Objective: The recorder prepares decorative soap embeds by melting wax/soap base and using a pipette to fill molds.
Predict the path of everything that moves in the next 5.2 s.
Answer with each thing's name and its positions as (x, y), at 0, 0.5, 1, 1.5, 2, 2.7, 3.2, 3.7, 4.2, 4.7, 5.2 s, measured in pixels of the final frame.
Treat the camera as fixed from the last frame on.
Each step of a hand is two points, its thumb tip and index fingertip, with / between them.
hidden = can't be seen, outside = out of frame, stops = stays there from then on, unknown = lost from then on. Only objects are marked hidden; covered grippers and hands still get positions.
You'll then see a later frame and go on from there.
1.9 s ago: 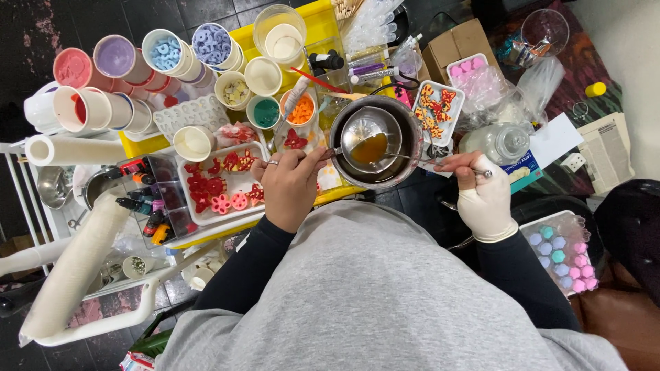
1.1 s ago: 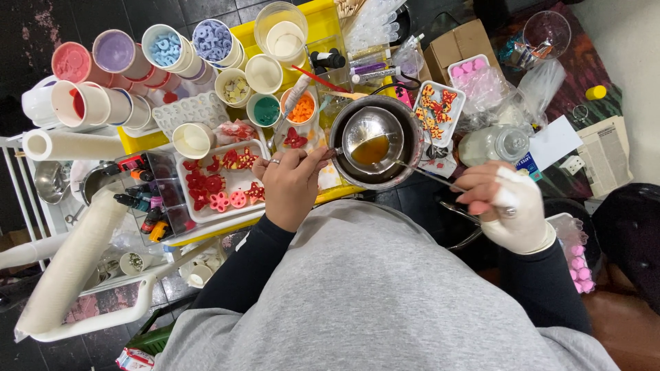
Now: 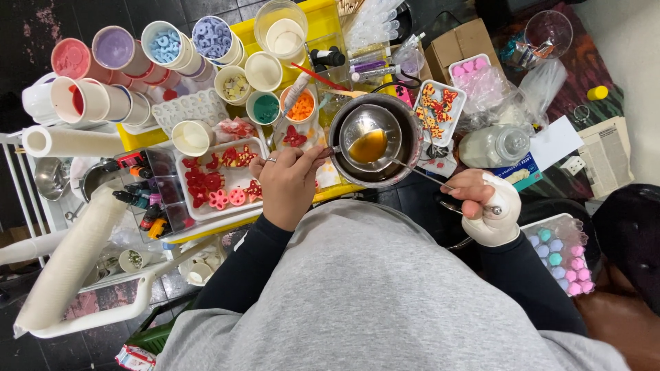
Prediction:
long thin metal stirring spoon: (435, 180) (441, 162) (419, 162) (416, 166) (408, 156) (423, 148) (406, 157) (406, 157) (395, 175) (403, 164) (422, 155)
right hand: (459, 211)/(459, 193) (466, 170)/(461, 170) (431, 169)/(438, 168) (435, 162)/(433, 166) (425, 155)/(419, 157) (456, 147)/(447, 151) (420, 168)/(418, 170) (416, 167)/(418, 166) (402, 183)/(403, 182) (412, 167)/(416, 167) (431, 159)/(431, 161)

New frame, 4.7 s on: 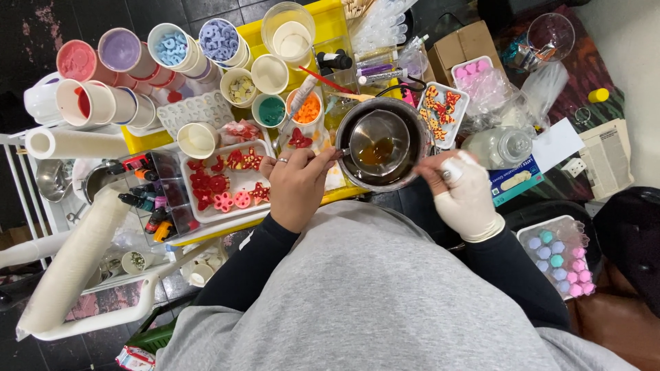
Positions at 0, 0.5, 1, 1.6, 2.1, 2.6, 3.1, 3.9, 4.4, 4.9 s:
long thin metal stirring spoon: (410, 165) (429, 156) (415, 168) (414, 164) (420, 159) (405, 179) (419, 160) (411, 172) (427, 163) (419, 164)
right hand: (419, 168)/(423, 168) (438, 160)/(438, 162) (421, 174)/(425, 177) (425, 175)/(427, 177) (431, 167)/(433, 170) (414, 186)/(417, 187) (428, 168)/(430, 173) (421, 174)/(423, 180) (459, 169)/(452, 178) (431, 180)/(434, 182)

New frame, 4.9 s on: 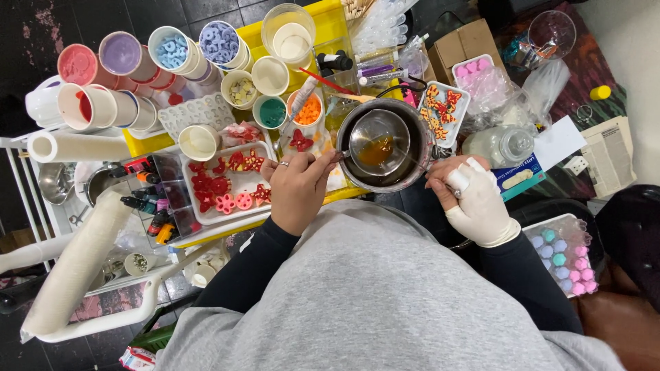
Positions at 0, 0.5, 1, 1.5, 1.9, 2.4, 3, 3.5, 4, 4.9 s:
long thin metal stirring spoon: (420, 165) (411, 176) (412, 168) (414, 161) (438, 171) (432, 189) (453, 190) (430, 184) (438, 189) (431, 198)
right hand: (431, 181)/(434, 183) (420, 180)/(424, 184) (423, 178)/(426, 182) (426, 166)/(427, 170) (462, 176)/(456, 177) (439, 208)/(447, 202) (475, 207)/(476, 201) (439, 209)/(445, 192) (457, 217)/(458, 199) (434, 230)/(442, 210)

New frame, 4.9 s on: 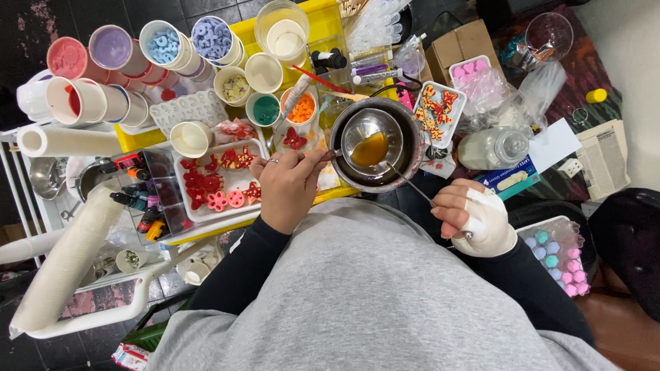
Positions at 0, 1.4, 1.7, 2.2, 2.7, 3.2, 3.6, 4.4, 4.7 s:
long thin metal stirring spoon: (425, 198) (469, 146) (447, 137) (427, 150) (311, 181) (268, 186) (321, 207) (346, 187) (333, 182)
clear plastic pipette: hidden hidden hidden hidden hidden hidden (270, 188) (269, 208) (258, 220)
left hand: (324, 162)/(322, 152) (319, 165)/(316, 155) (320, 168)/(317, 155) (323, 176)/(317, 165) (303, 196)/(313, 196) (264, 207)/(271, 203) (291, 215)/(281, 209) (270, 232)/(279, 224) (264, 239)/(267, 239)
right hand: (427, 229)/(435, 209) (539, 150)/(510, 158) (504, 134)/(488, 136) (461, 184)/(450, 179) (321, 224)/(302, 229) (285, 227)/(286, 210) (316, 232)/(322, 221) (345, 214)/(349, 212) (329, 206)/(330, 204)

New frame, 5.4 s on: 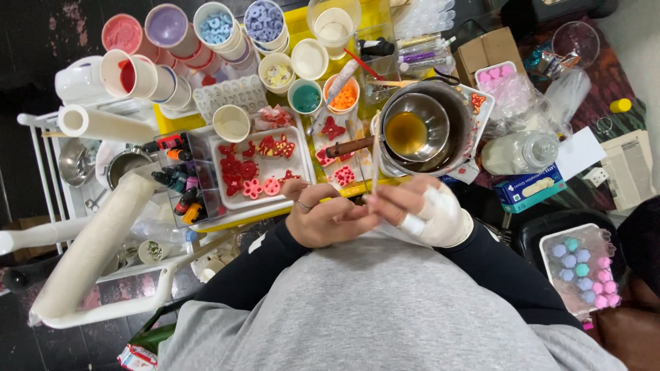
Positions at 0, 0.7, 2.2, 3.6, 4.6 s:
clear plastic pipette: (375, 170) (489, 125) (460, 130) (455, 133) (459, 126)
left hand: (367, 206)/(380, 221) (388, 146)/(376, 124) (378, 147)/(370, 143) (382, 144)/(374, 140) (385, 140)/(375, 137)
right hand: (376, 213)/(368, 200) (523, 129)/(528, 118) (503, 127)/(495, 120) (486, 136)/(472, 121) (486, 133)/(474, 111)

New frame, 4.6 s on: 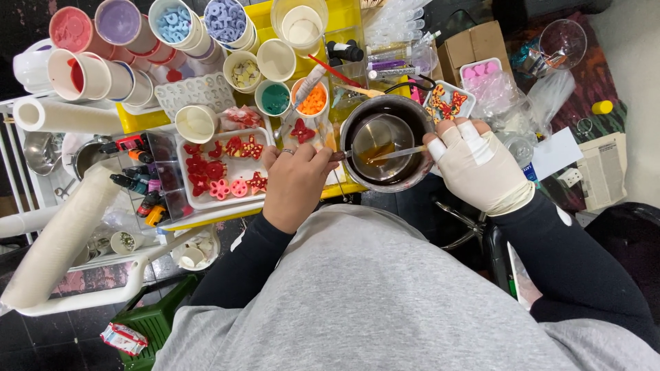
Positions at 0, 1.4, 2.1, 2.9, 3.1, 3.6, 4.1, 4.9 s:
clear plastic pipette: (411, 150) (414, 151) (413, 150) (421, 139) (423, 136) (432, 136) (451, 143) (466, 147)
pink soap embed with red dots: (317, 181) (317, 181) (317, 181) (317, 181) (317, 181) (317, 181) (310, 184) (310, 193)
left hand: (336, 161)/(327, 157) (334, 163)/(326, 156) (330, 161)/(323, 152) (299, 179)/(286, 174) (316, 190)/(300, 179) (325, 186)/(308, 167) (317, 192)/(301, 175) (321, 204)/(301, 179)
right hand: (438, 159)/(427, 136) (444, 154)/(433, 136) (444, 156)/(427, 138) (452, 142)/(452, 133) (455, 137)/(453, 129) (463, 137)/(463, 129) (477, 140)/(483, 136) (503, 144)/(509, 147)

